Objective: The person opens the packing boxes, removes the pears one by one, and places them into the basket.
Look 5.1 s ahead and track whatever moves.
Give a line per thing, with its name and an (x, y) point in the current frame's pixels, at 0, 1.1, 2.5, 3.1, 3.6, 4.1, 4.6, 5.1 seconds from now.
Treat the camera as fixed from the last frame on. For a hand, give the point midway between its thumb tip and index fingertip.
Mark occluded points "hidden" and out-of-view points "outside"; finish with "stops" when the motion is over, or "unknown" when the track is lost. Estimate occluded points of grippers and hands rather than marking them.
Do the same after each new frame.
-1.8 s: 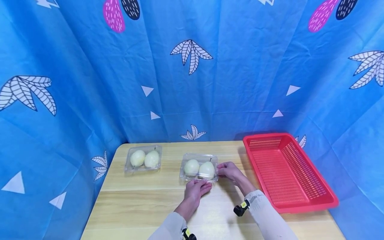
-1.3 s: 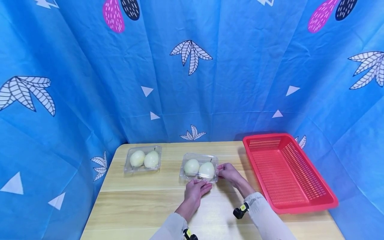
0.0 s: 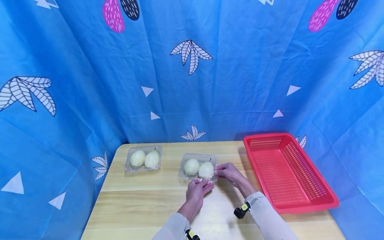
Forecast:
left hand: (203, 181) (203, 182) (181, 179) (179, 174) stops
right hand: (213, 174) (213, 174) (213, 174) (213, 174) (213, 173) (213, 169) (215, 164) (216, 162)

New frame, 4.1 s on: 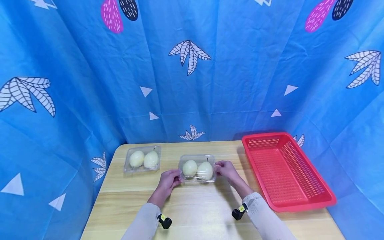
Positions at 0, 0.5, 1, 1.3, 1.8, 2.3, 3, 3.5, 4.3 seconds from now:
right hand: (213, 168) (214, 164) (215, 161) (215, 161) (212, 154) (211, 149) (210, 150) (210, 150) (210, 155)

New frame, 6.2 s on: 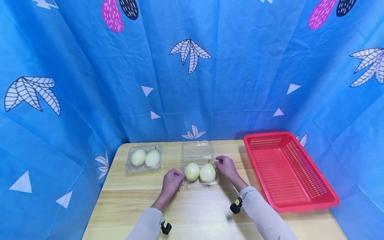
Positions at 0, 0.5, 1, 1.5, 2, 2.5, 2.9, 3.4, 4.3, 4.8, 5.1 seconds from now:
right hand: (213, 162) (213, 161) (213, 161) (213, 161) (212, 163) (207, 166) (205, 172) (204, 173) (202, 173) (203, 170) (204, 169)

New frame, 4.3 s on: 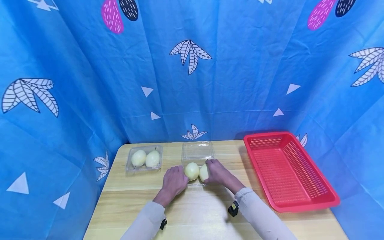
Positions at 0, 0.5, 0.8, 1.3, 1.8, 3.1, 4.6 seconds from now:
pale yellow pear: (206, 173) (207, 171) (208, 168) (210, 166) (216, 160) (244, 143) (261, 147)
right hand: (203, 174) (203, 171) (204, 169) (206, 166) (212, 160) (241, 143) (258, 145)

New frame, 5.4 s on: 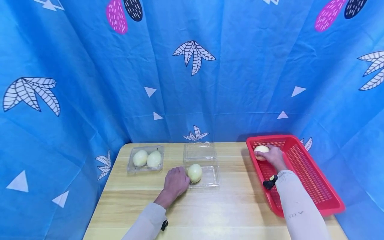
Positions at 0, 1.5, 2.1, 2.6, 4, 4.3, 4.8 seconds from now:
right hand: (260, 150) (260, 153) (262, 154) (261, 151) (232, 145) (222, 150) (209, 159)

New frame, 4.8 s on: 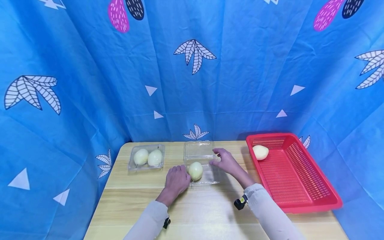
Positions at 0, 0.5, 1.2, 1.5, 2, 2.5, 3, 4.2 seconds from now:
pale yellow pear: (196, 171) (196, 171) (195, 171) (195, 171) (194, 170) (194, 170) (195, 167) (211, 159)
right hand: (209, 157) (198, 164) (193, 168) (192, 170) (190, 171) (190, 172) (192, 169) (206, 159)

